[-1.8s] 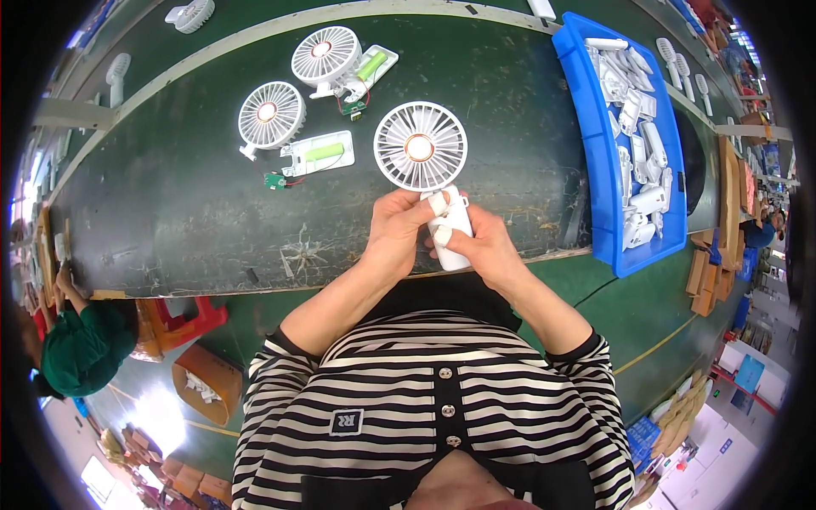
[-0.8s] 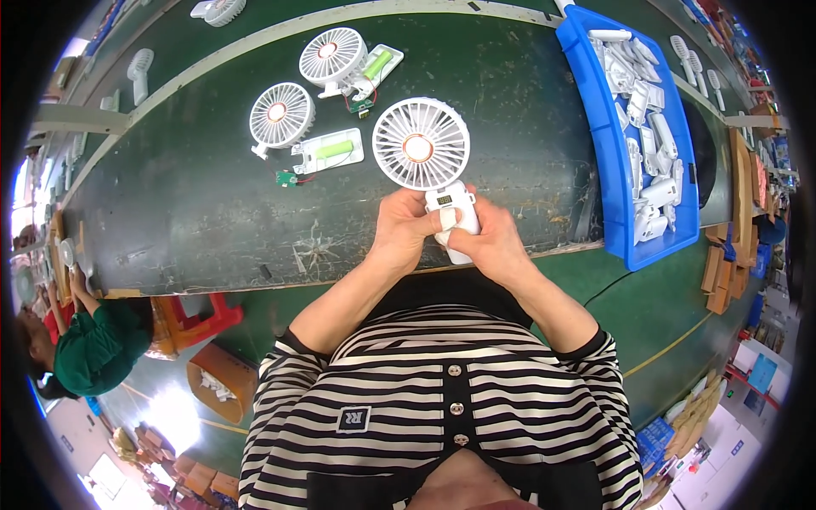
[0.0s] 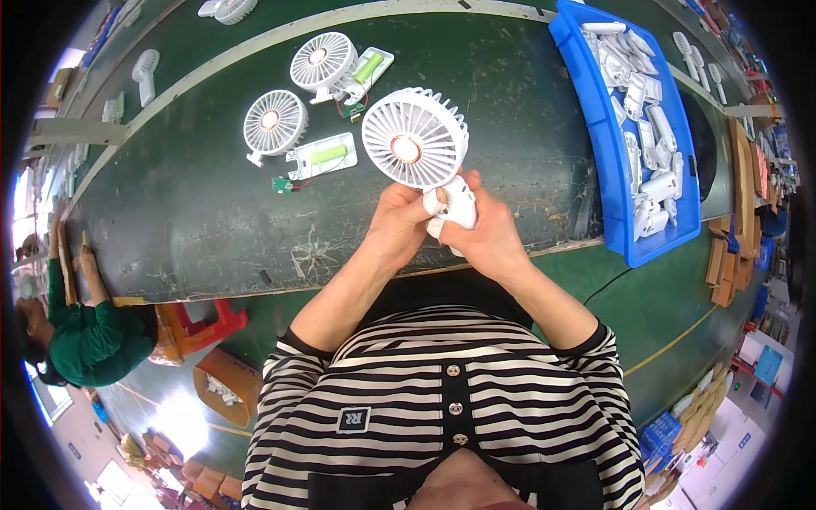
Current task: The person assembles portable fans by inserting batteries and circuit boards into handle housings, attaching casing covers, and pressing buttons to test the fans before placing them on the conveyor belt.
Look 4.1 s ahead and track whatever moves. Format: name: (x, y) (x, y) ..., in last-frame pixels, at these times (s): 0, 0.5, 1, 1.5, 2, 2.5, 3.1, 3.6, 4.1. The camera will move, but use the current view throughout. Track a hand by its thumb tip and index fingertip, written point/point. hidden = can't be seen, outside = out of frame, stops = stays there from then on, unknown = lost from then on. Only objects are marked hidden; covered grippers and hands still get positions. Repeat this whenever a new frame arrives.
white handheld fan: (425, 163) (426, 165) (438, 173) (433, 170) (436, 171) (435, 170) (435, 167) (433, 173) (430, 178)
left hand: (442, 191)/(456, 169) (444, 187)/(454, 175) (432, 171)/(449, 185) (435, 175)/(450, 185) (426, 169)/(449, 176) (424, 167)/(449, 177) (442, 174)/(454, 182) (445, 181)/(453, 183) (437, 186)/(446, 187)
right hand: (435, 223)/(445, 195) (435, 220)/(441, 195) (449, 209)/(437, 214) (450, 238)/(469, 192) (468, 233)/(481, 191) (459, 233)/(463, 190) (453, 228)/(456, 189) (456, 259)/(473, 207) (449, 232)/(450, 233)

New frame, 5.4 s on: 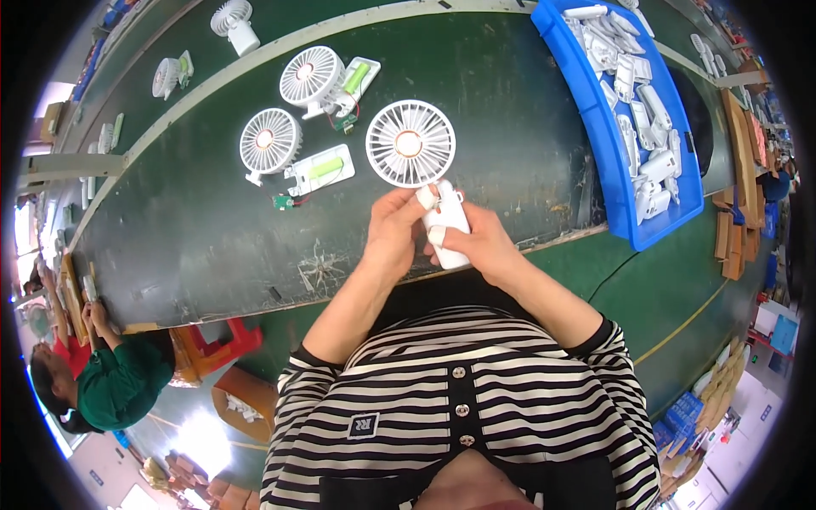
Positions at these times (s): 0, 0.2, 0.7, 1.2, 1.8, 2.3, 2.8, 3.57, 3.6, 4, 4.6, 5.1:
white handheld fan: (422, 173) (419, 172) (417, 175) (428, 169) (253, 111) (179, 67) (234, 21) stops
white fan head with open battery housing: hidden (113, 124) (113, 124) (113, 124) (113, 124) (113, 124) (131, 114) (221, 210) (220, 213) (215, 205) stops
white fan head with wired circuit board: (166, 78) (166, 78) (166, 78) (166, 78) (166, 78) (166, 78) (166, 78) (253, 36) (253, 35) outside (555, 157) (589, 125)
white handle housing with green battery: (185, 66) (185, 66) (185, 66) (185, 66) (185, 66) (185, 66) (185, 66) (236, 59) (238, 59) (271, 58) (473, 133) (455, 150)
left hand: (432, 193)/(443, 186) (439, 202)/(446, 187) (437, 203)/(442, 190) (436, 198)/(449, 177) (249, 140)/(252, 124) (190, 66)/(180, 66) (154, 110)/(147, 116) (206, 240)/(196, 218) (209, 243)/(197, 220) (229, 253)/(207, 226) (419, 171)/(444, 138) (438, 153)/(449, 134)
right hand: (434, 230)/(430, 220) (432, 231)/(426, 219) (432, 227)/(425, 218) (462, 203)/(436, 218) (684, 506)/outside (457, 105)/(427, 216) (281, 48)/(283, 43) (246, 39)/(255, 13) (247, 39)/(257, 10) outside (550, 153)/(566, 131) (575, 128)/(589, 103)

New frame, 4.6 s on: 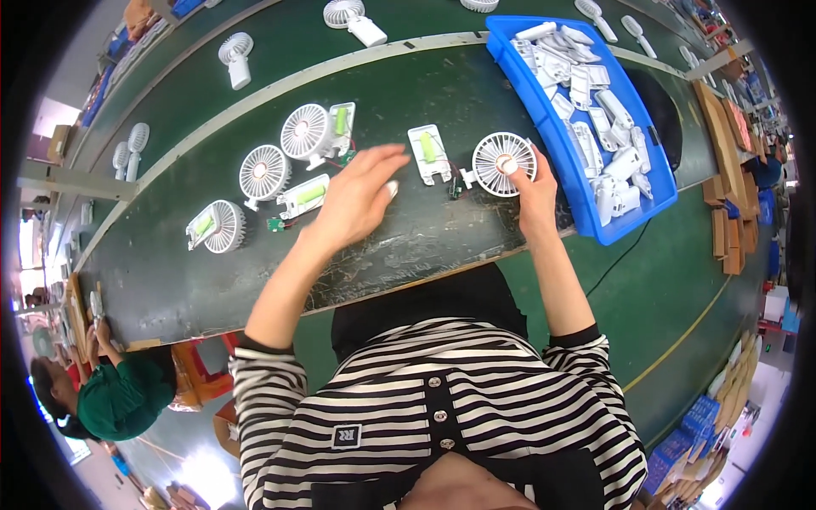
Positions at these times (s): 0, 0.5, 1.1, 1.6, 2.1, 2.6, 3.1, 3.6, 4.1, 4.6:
white fan head with wired circuit board: (505, 164) (532, 127) (448, 143) (417, 147) (408, 149) (416, 153) (411, 154) (386, 140) (389, 147) (392, 149)
white handle housing with green battery: (430, 153) (421, 171) (391, 216) (406, 228) (400, 232) (408, 238) (405, 238) (408, 224) (418, 225) (415, 225)
left hand: (386, 190)/(405, 160) (408, 177)/(417, 159) (386, 186)/(411, 196) (420, 220)/(421, 202) (408, 194)/(416, 200) (407, 202)/(423, 205) (411, 202)/(425, 209) (393, 183)/(412, 186) (393, 186)/(412, 186) (390, 184)/(411, 179)
right hand: (507, 165)/(524, 144) (525, 137)/(540, 114) (467, 152)/(460, 126) (427, 150)/(418, 128) (422, 154)/(419, 127) (425, 205)/(419, 188) (422, 219)/(415, 198) (429, 214)/(428, 207) (434, 202)/(428, 193) (434, 189)/(424, 184)

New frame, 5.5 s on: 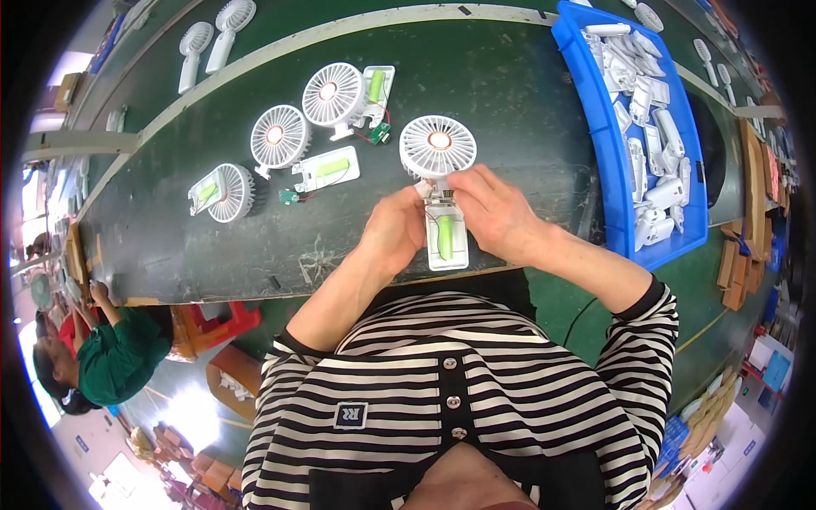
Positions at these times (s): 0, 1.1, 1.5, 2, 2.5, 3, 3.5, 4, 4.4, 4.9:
white fan head with wired circuit board: (437, 147) (436, 158) (437, 156) (438, 152) (430, 153) (425, 157) (422, 150) (430, 147) (422, 145) (412, 144)
white handle casing cover: hidden hidden hidden hidden hidden hidden hidden hidden (481, 224) (458, 253)
left hand: (423, 181)/(443, 184) (441, 212)/(449, 209) (441, 208)/(450, 208) (433, 214)/(444, 205) (429, 211)/(440, 202) (428, 206)/(438, 201) (433, 200)/(442, 195) (442, 196)/(450, 197) (439, 194)/(448, 190) (431, 201)/(437, 192)
right hand: (470, 211)/(459, 199) (466, 223)/(465, 217) (466, 217)/(466, 212) (467, 212)/(464, 209) (459, 211)/(460, 207) (450, 220)/(452, 213) (630, 88)/(632, 92) (633, 65)/(645, 71) (497, 228)/(489, 199) (480, 247)/(469, 234)

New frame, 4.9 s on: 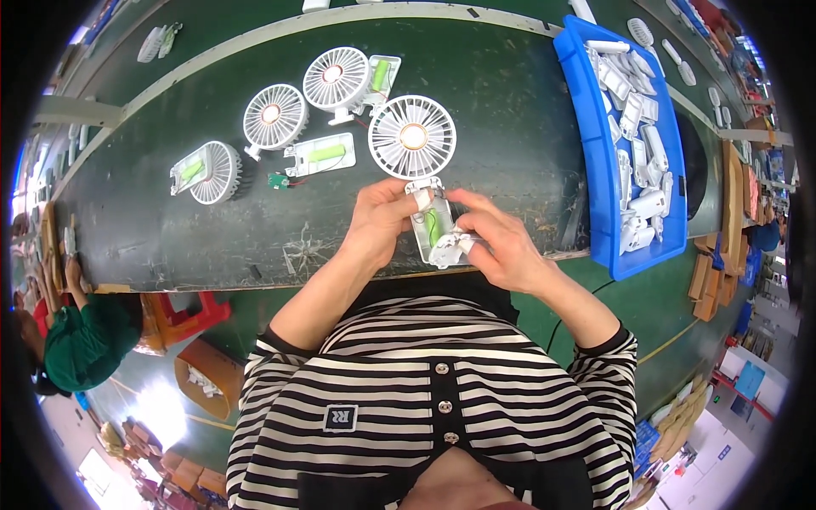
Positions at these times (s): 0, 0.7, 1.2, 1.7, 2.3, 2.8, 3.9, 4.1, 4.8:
white fan head with wired circuit board: (412, 136) (458, 168) (417, 148) (416, 155) stops
white handle housing with green battery: (431, 223) (427, 249) (429, 232) (436, 238) (437, 242) (435, 236) (439, 240) (439, 233) (441, 243)
white handle casing cover: (451, 249) (473, 236) (488, 228) (480, 208) (475, 236) (438, 232) (440, 236) (440, 230) (441, 240)
left hand: (427, 194)/(432, 186) (440, 224)/(449, 215) (429, 202)/(434, 200) (432, 205)/(438, 204) (427, 201)/(437, 201) (406, 180)/(431, 193) (431, 197)/(438, 203) (429, 191)/(440, 195) (429, 206)/(439, 202)
right hand: (474, 244)/(465, 229) (481, 271)/(477, 255) (511, 230)/(505, 212) (490, 238)/(503, 192) (478, 261)/(490, 218) (442, 256)/(452, 213) (437, 278)/(457, 221) (438, 252)/(453, 233) (428, 242)/(424, 231)

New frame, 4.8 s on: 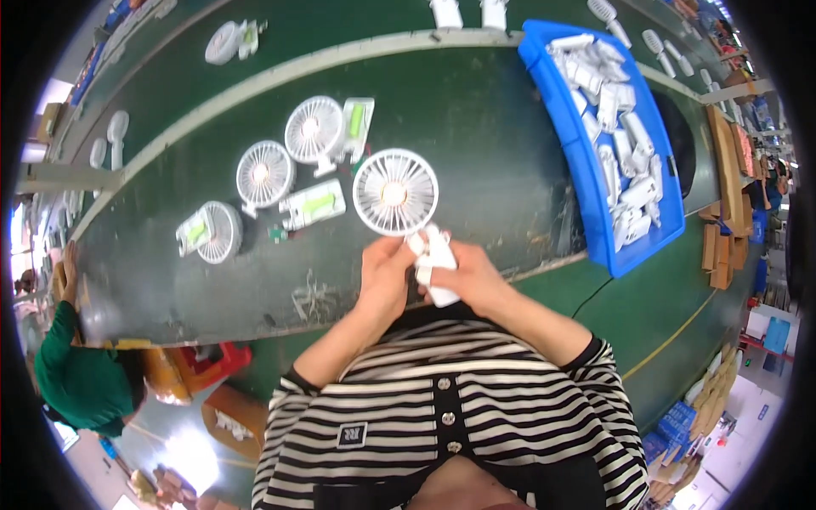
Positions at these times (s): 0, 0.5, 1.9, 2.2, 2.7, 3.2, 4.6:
white fan head with wired circuit board: (395, 193) (401, 194) outside outside outside outside hidden
white handle housing with green battery: (436, 270) (440, 273) (415, 11) (415, 11) (415, 11) (415, 11) hidden
white handle casing cover: (436, 268) (440, 270) (415, 10) (415, 10) (415, 10) (415, 10) hidden
white fan head with wired circuit board: (224, 43) (224, 43) (287, 20) (302, 16) (500, 193) (553, 202) (453, 203)
white handle housing with green battery: (249, 38) (249, 38) (300, 18) (326, 38) (413, 116) (441, 165) (412, 268)
left hand: (419, 237)/(428, 232) (439, 260)/(438, 230) (290, 36)/outside outside/(315, 1) (446, 204)/(469, 210) (421, 174)/(464, 144) (426, 253)/(427, 229)
right hand: (423, 272)/(418, 261) (430, 278)/(422, 266) (428, 110)/(432, 79) (406, 116)/(420, 53) (482, 215)/(504, 174) (532, 216)/(546, 171) (484, 198)/(462, 181)

